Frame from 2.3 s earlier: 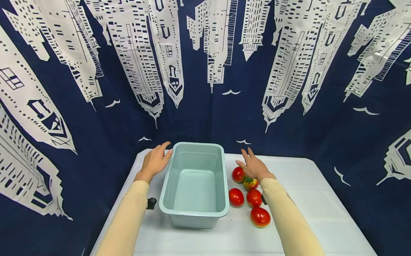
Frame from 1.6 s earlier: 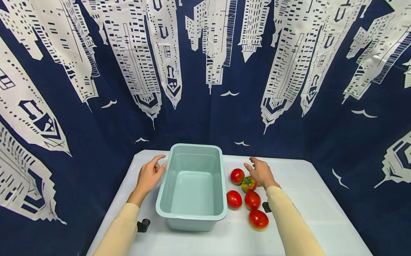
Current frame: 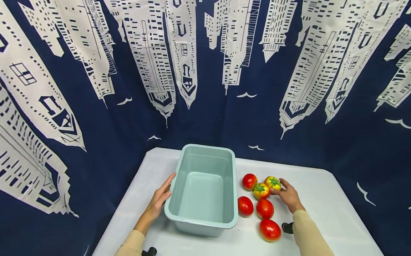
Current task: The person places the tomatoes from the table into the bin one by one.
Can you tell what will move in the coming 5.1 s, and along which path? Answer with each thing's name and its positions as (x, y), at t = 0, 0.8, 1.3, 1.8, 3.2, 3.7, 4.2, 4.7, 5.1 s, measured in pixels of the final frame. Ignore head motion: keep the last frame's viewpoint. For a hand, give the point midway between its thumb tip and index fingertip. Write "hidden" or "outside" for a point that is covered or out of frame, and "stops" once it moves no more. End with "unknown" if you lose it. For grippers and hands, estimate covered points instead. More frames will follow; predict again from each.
red and yellow tomato with green stem: (272, 184) (273, 185) (274, 184) (281, 180) (258, 158) (244, 152) (221, 146) (206, 145) (201, 158)
right hand: (280, 184) (280, 186) (282, 186) (290, 182) (267, 159) (252, 152) (230, 146) (215, 146) (214, 146)

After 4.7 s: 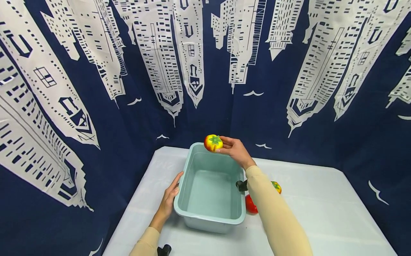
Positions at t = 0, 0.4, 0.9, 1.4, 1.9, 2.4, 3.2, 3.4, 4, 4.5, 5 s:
red and yellow tomato with green stem: (213, 143) (209, 155) (208, 190) stops
red tomato: (258, 181) (258, 181) (258, 181) (258, 181) (258, 181) (258, 181) (256, 180) (256, 181) (261, 170) (265, 163) (259, 152)
right hand: (222, 144) (221, 145) (227, 142) (250, 147) (261, 157) (264, 171) (262, 180) (262, 180) (268, 168) (274, 161) (267, 151)

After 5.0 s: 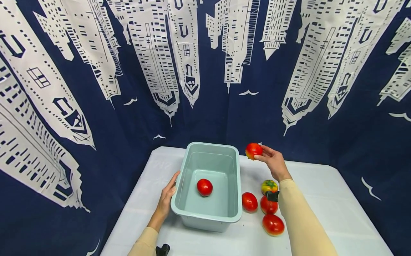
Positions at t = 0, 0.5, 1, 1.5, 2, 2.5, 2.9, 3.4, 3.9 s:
red tomato: (254, 151) (235, 144) (219, 145) (213, 146) (210, 160) (211, 180) stops
right hand: (262, 150) (245, 144) (228, 145) (222, 145) (222, 146) (226, 146) (239, 144) (259, 151) (268, 160)

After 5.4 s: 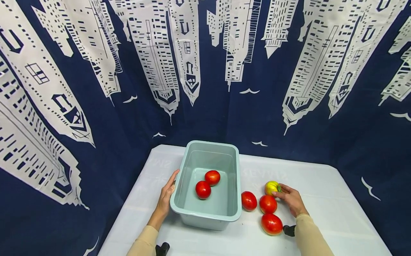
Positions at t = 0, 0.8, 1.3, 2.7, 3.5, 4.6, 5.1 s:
red and yellow tomato with green stem: (272, 188) (277, 180) (273, 167) (242, 146) (215, 142) (204, 142) (196, 172)
right hand: (281, 188) (286, 179) (282, 166) (250, 144) (223, 140) (215, 140) (219, 140)

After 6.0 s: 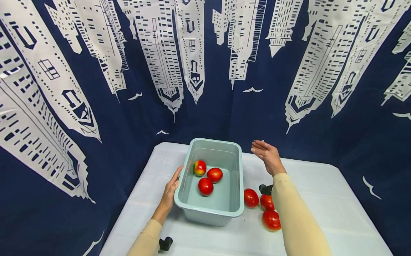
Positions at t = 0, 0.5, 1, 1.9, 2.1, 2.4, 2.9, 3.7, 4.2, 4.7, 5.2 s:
red tomato: (251, 198) (251, 198) (251, 198) (251, 199) (250, 190) (253, 169) (257, 158) (233, 140) (225, 141) (226, 160) (226, 167)
right hand: (258, 144) (258, 166) (252, 184) (252, 193) (252, 183) (260, 163) (266, 153) (242, 135) (235, 137) (239, 136) (242, 137)

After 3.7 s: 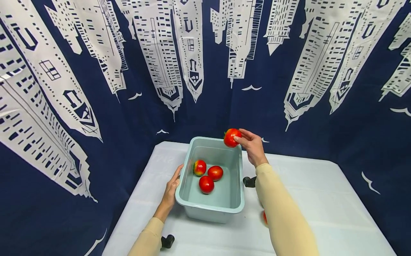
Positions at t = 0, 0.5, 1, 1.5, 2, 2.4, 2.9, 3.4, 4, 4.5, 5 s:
red tomato: (232, 138) (225, 140) (226, 158) (226, 165) stops
red tomato: (267, 199) (267, 199) (267, 199) (267, 199) (267, 199) (267, 199) (267, 199) (267, 199) (270, 198) (271, 199) (271, 189)
right hand: (242, 133) (234, 135) (238, 134) (241, 135) (251, 137) (260, 139) (269, 159) (275, 176) (276, 191) (277, 194) (279, 184)

